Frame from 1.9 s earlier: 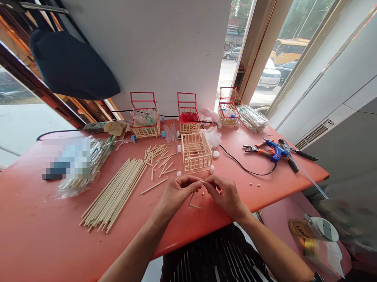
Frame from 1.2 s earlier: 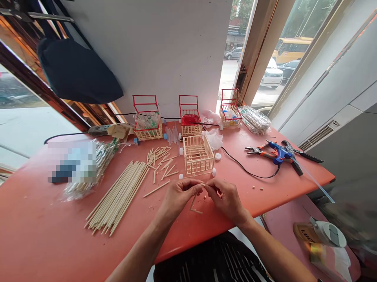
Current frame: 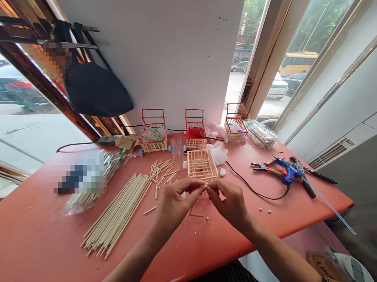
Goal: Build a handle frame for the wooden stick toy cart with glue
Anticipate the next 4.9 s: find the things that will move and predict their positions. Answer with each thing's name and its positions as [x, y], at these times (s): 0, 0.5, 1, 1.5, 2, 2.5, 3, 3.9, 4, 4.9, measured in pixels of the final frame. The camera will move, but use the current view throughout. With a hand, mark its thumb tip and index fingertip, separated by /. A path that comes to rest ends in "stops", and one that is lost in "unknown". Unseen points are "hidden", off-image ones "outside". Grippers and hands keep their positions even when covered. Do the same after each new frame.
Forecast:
glued wooden stick handle frame: [194, 203] [193, 206] [193, 208] [193, 209] [192, 209] [192, 210] [195, 205] [204, 202] [203, 202] [200, 214]
left hand: [203, 189]/[207, 185] [201, 191]/[205, 182] [200, 193]/[205, 189] [200, 193]/[204, 186] [198, 194]/[203, 195] [199, 195]/[204, 195] [199, 189]/[201, 179] [202, 208]/[206, 205] [202, 208]/[206, 199] [204, 206]/[212, 197]
right hand: [208, 187]/[207, 195] [207, 189]/[207, 197] [205, 192]/[205, 200] [206, 191]/[208, 201] [204, 194]/[204, 201] [204, 195]/[204, 202] [208, 190]/[209, 199] [216, 193]/[212, 197] [215, 194]/[211, 197] [210, 199]/[206, 204]

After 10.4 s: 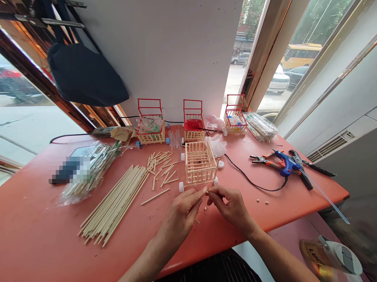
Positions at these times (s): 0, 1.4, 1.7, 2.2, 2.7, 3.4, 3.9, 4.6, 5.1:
glued wooden stick handle frame: [197, 207] [197, 207] [197, 207] [196, 208] [187, 206] [113, 227] [143, 222] [208, 206] [219, 204]
cut wooden stick: [156, 197] [156, 197] [156, 197] [156, 197] [156, 197] [152, 198] [185, 210] [226, 199] [232, 193]
left hand: [202, 199]/[211, 189] [201, 199]/[210, 189] [201, 198]/[210, 190] [201, 197]/[209, 190] [192, 200]/[194, 190] [112, 220]/[117, 208] [141, 215]/[141, 207] [213, 200]/[206, 198] [224, 197]/[215, 195]
right hand: [209, 193]/[207, 199] [208, 193]/[206, 199] [209, 193]/[206, 199] [208, 193]/[204, 198] [214, 184]/[212, 194] [156, 200]/[156, 203] [194, 210]/[187, 216] [225, 199]/[222, 199] [232, 193]/[231, 194]

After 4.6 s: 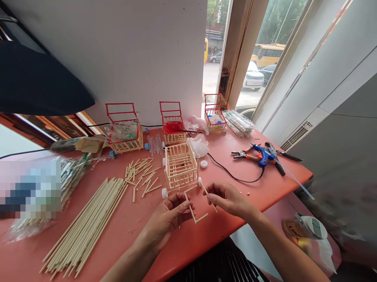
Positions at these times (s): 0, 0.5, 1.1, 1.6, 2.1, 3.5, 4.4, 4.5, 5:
glued wooden stick handle frame: [191, 208] [202, 203] [202, 201] [205, 204] [206, 217] [202, 217] [192, 214] stops
cut wooden stick: [209, 197] [216, 190] [212, 187] stops
blue hot glue gun: [266, 155] [266, 155] [266, 155] [266, 155] [266, 155] [272, 150] [223, 192] stops
left hand: [194, 201]/[189, 200] [205, 196]/[198, 194] [204, 197]/[201, 196] [201, 197]/[199, 194] [203, 202]/[201, 200] [200, 200]/[197, 201] [190, 196]/[188, 199] stops
right hand: [208, 197]/[206, 198] [216, 189]/[215, 191] [216, 198]/[215, 201] [216, 199]/[217, 203] [252, 159]/[248, 158] [267, 155]/[263, 164] [224, 202]/[223, 212] [224, 202]/[222, 212] [223, 204]/[226, 215]

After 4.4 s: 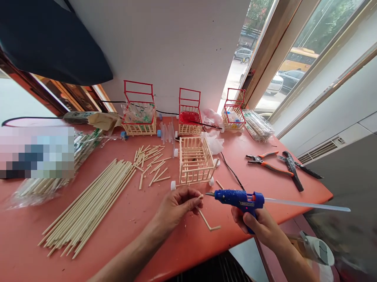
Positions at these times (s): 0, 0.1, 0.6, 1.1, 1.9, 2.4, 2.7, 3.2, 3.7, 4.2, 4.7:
glued wooden stick handle frame: [204, 219] [205, 220] [205, 220] [205, 221] [205, 221] [206, 221] [206, 221] [209, 224] stops
cut wooden stick: [221, 186] [221, 186] [221, 186] [221, 186] [221, 186] [221, 186] [221, 186] [221, 186] [221, 186] [224, 191] [227, 200]
blue hot glue gun: [240, 201] [240, 202] [239, 202] [239, 201] [240, 202] [242, 206] [251, 198] [296, 164] [290, 165] [283, 166] [283, 166]
left hand: [205, 198]/[200, 199] [205, 198]/[201, 200] [206, 200]/[201, 200] [205, 200]/[200, 200] [206, 201]/[201, 201] [206, 200]/[201, 200] [207, 201]/[201, 202] [208, 204]/[202, 203] stops
right hand: [243, 212]/[235, 220] [243, 213]/[234, 221] [241, 215]/[238, 225] [240, 214]/[240, 224] [241, 216]/[242, 227] [242, 218]/[243, 227] [250, 211]/[240, 216] [296, 157]/[285, 165] unknown

